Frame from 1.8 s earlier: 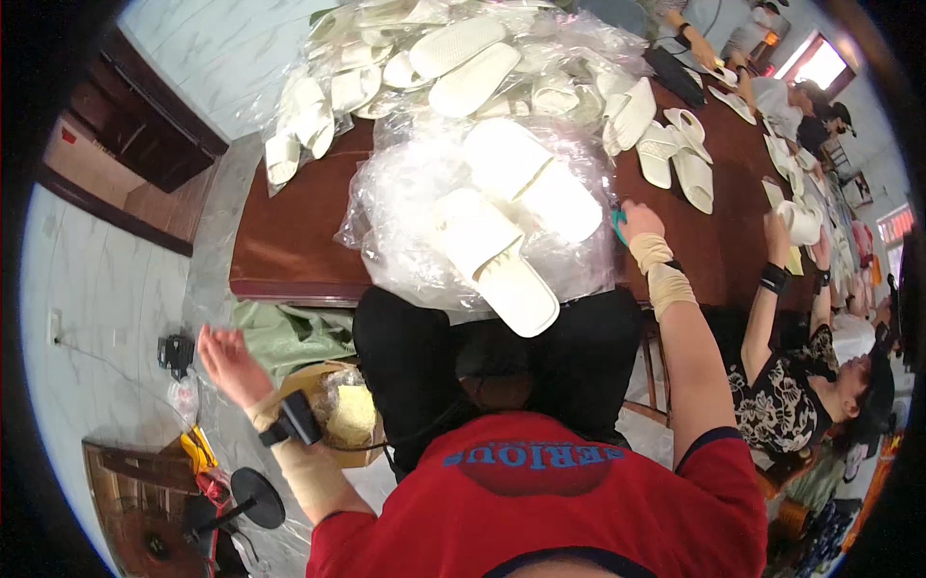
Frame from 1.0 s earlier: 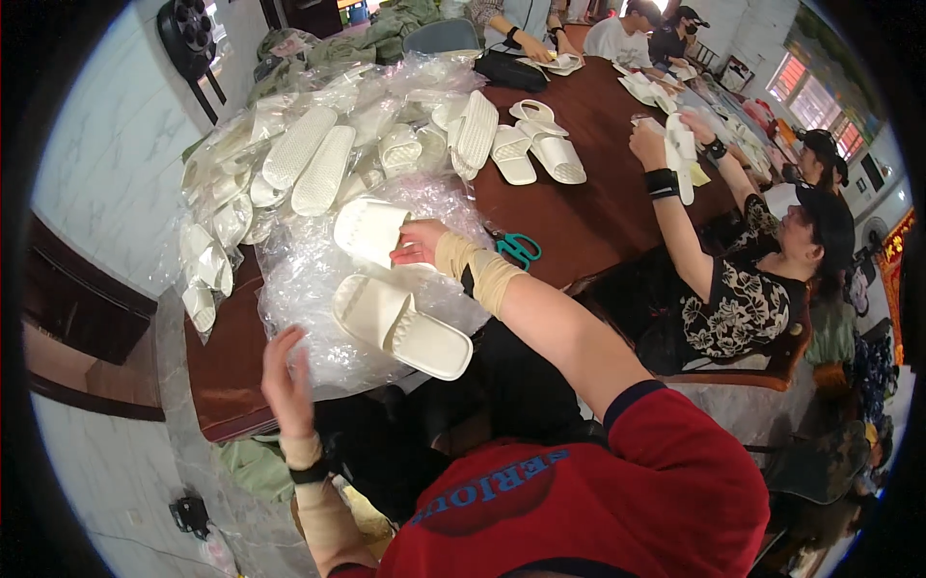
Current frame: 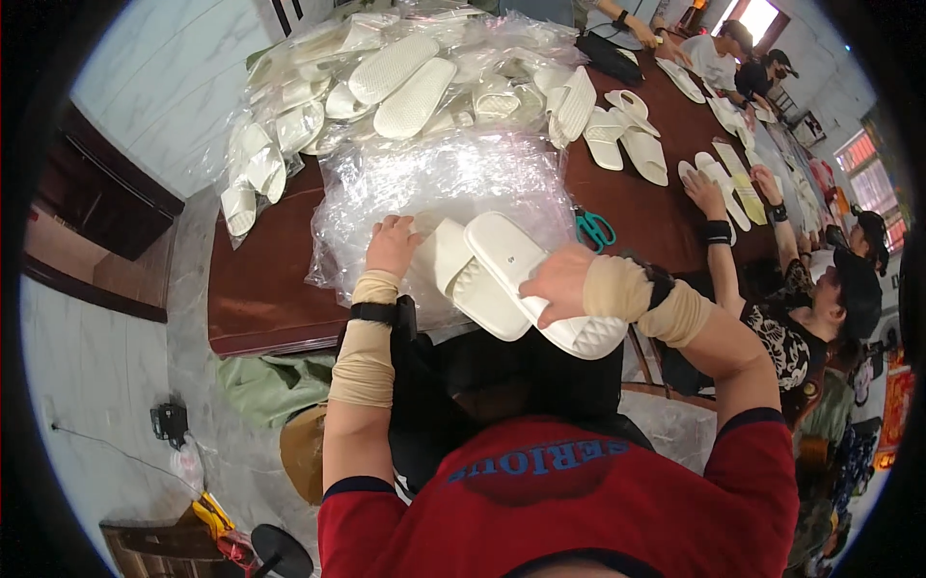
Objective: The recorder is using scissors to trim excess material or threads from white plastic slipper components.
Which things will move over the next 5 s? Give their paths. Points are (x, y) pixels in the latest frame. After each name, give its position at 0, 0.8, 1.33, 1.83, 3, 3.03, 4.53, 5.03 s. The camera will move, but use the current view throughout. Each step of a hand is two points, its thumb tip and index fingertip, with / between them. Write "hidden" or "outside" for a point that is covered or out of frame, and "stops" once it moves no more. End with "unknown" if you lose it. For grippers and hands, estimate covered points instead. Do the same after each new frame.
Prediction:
white slipper: (535, 279) (475, 235) (476, 215) (564, 173) (568, 90) stops
white slipper: (472, 282) (464, 264) hidden hidden hidden hidden hidden hidden
white slipper: hidden hidden hidden hidden (498, 104) (502, 103) (476, 247) (459, 254)
clear plastic bag: hidden hidden hidden hidden (500, 96) (503, 95) (466, 215) (460, 216)
left hand: (415, 237)/(408, 220) (379, 216)/(379, 199) (402, 221)/(397, 191) unknown
right hand: (544, 326)/(530, 296) (496, 282)/(491, 255) (470, 258)/(465, 233) (581, 208)/(572, 188) (514, 104)/(520, 104) (520, 105)/(526, 105) (544, 184)/(537, 179) (509, 221)/(503, 196)

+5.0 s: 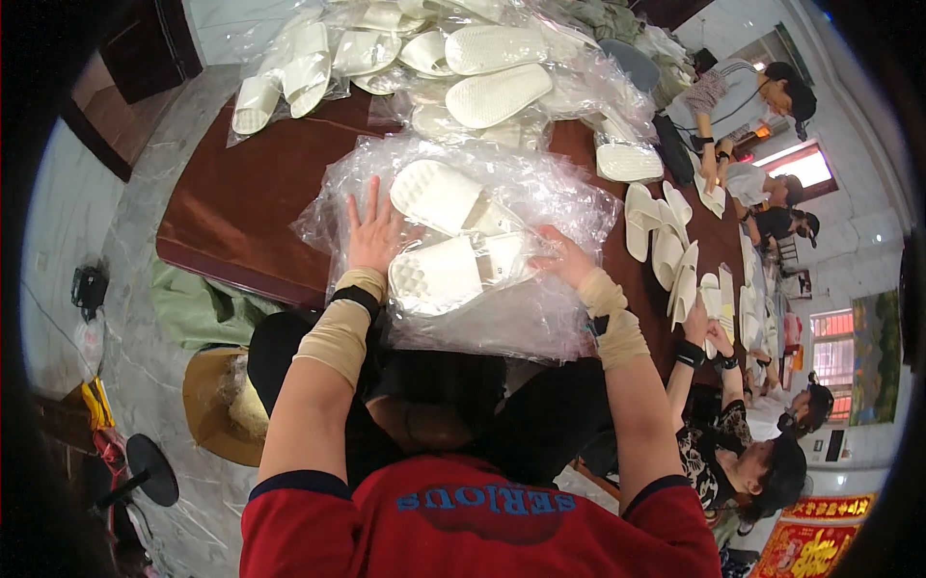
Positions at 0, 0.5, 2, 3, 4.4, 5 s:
teal-handled scissors: hidden hidden hidden (590, 310) (492, 247) (612, 273)
white slipper: (460, 272) (469, 267) (497, 278) stops
white slipper: (451, 202) (461, 198) (498, 219) stops
left hand: (419, 229)/(405, 190) (417, 230)/(403, 195) (398, 229)/(400, 196) (441, 238)/(442, 223) (452, 200)/(446, 197) (264, 184)/(270, 185)
right hand: (525, 265)/(529, 236) (528, 249)/(533, 229) (557, 250)/(569, 233) (588, 302)/(597, 283) (492, 264)/(508, 232) (599, 273)/(615, 264)

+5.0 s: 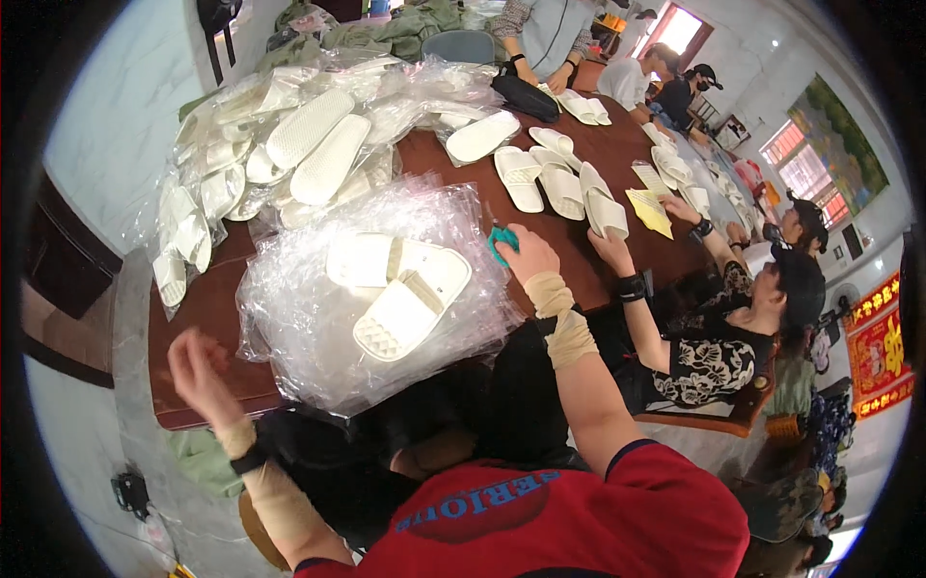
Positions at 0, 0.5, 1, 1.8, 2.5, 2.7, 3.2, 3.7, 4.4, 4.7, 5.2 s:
teal-handled scissors: (502, 241) (542, 253) stops
white slipper: (411, 305) (411, 305) (398, 312) (394, 282) (397, 268) (377, 262) (551, 225) stops
white slipper: (379, 260) (379, 260) (379, 260) (360, 267) (356, 268) (342, 261) (526, 201) stops
white slipper: (308, 127) (308, 127) (308, 127) (308, 127) (308, 127) (308, 127) (308, 127) (308, 127) (311, 131) (321, 70) (346, 232)
white slipper: (330, 159) (330, 159) (330, 159) (330, 159) (330, 159) (330, 159) (330, 159) (330, 159) (353, 141) (357, 134) (370, 304)
clear plastic bag: (320, 143) (320, 143) (320, 143) (320, 143) (320, 143) (320, 143) (320, 143) (320, 143) (332, 135) (336, 103) (369, 267)
left hand: (192, 343)/(197, 341) (221, 514)/(222, 516) (286, 327)/(280, 303) (342, 302)/(325, 274) (332, 303)/(317, 276) (332, 302)/(312, 274) (333, 304)/(315, 276) (290, 263)/(294, 256) (299, 176)/(308, 151) (263, 103)/(258, 99) (280, 228)/(277, 227)
right hand: (493, 248)/(506, 231) (488, 224)/(486, 214) (413, 306)/(413, 296) (428, 315)/(429, 302) (410, 298)/(405, 293) (411, 283)/(405, 276) (431, 262)/(418, 233) (424, 320)/(405, 289) (415, 320)/(397, 289) (414, 318)/(398, 288) (415, 297)/(411, 270)

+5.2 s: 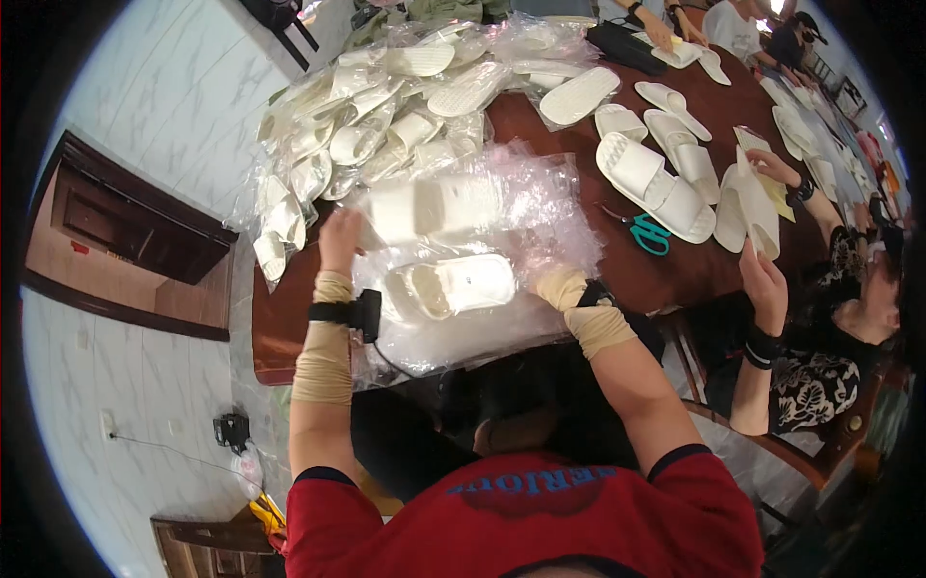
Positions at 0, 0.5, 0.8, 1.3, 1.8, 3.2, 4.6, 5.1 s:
teal-handled scissors: (645, 233) (645, 233) (645, 233) (645, 233) (645, 233) (645, 233) (634, 251) (652, 240)
white slipper: (431, 208) (445, 240) (445, 240) (445, 240) (432, 246) (403, 243) (452, 255) (452, 255)
white slipper: (449, 285) (453, 298) (453, 298) (476, 286) (470, 289) (447, 310) (507, 298) (507, 298)
clear plastic bag: (456, 243) (468, 259) (475, 262) (465, 265) (455, 267) (466, 272) stops
left hand: (366, 206)/(365, 203) (395, 277)/(375, 256) unknown
right hand: (513, 272)/(512, 242) (550, 215)/(548, 210) (534, 257)/(534, 261) (540, 252)/(534, 235) (514, 241)/(518, 231) (503, 237)/(500, 216) (643, 255)/(646, 235) (644, 246)/(661, 218)

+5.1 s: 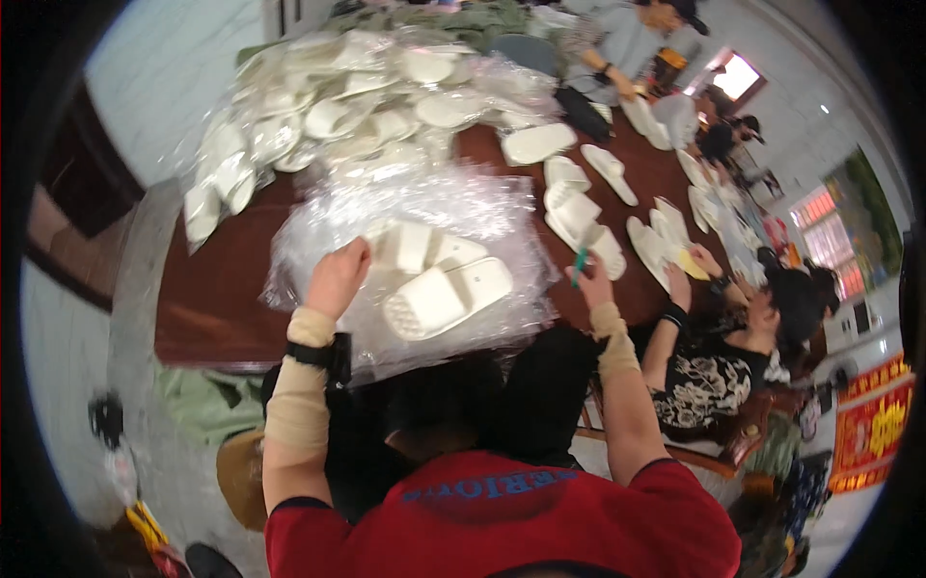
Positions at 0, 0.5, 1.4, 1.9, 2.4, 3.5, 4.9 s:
teal-handled scissors: (579, 266) (434, 296) (565, 250) stops
white slipper: (420, 247) (420, 247) (420, 247) (420, 247) (420, 247) (400, 238) (579, 160)
white slipper: (447, 298) (447, 298) (447, 298) (427, 295) (446, 282) (431, 258) (583, 179)
left hand: (372, 258)/(367, 255) (372, 247)/(366, 244) (215, 420)/(204, 410) (374, 263)/(370, 233) (386, 260)/(380, 232) (380, 260)/(363, 228) (311, 206)/(311, 198)
right hand: (570, 270)/(585, 251) (450, 309)/(443, 273) (524, 247)/(527, 236) (439, 296)/(437, 285) (452, 301)/(451, 291) (431, 275)/(430, 252) (446, 285)/(440, 251)

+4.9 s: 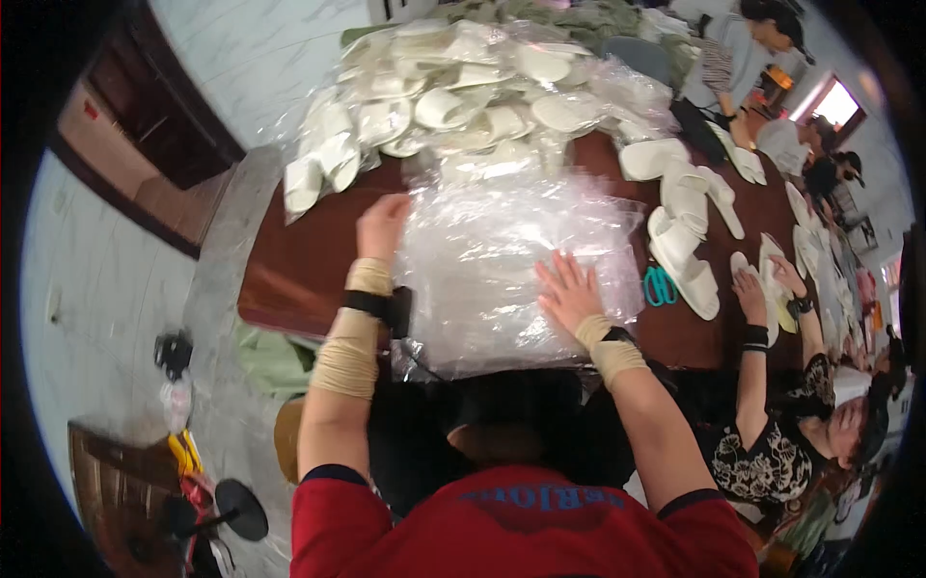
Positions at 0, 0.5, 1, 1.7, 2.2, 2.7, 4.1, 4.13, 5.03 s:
teal-handled scissors: (658, 285) (658, 285) (658, 285) (658, 285) (658, 285) (658, 285) (658, 285) (658, 285) (640, 276)
pair of white slippers: (321, 156) (315, 180) (299, 173) (394, 114) (477, 262) (475, 264) (665, 247) (677, 240) (538, 269)
clear plastic bag: (317, 150) (300, 174) (289, 164) (382, 130) (486, 263) (514, 259) (514, 272) stops
left hand: (402, 206)/(402, 198) (320, 187)/(327, 199) (327, 195)/(345, 198) (297, 192)/(305, 174) (405, 271)/(385, 239) unknown
right hand: (533, 300)/(531, 265) (530, 307)/(531, 273) (525, 304)/(526, 270) (531, 299)/(530, 265) (529, 304)/(538, 268) (592, 229)/(586, 222) (698, 261)/(715, 253) (704, 257)/(720, 248) (637, 283)/(643, 276)

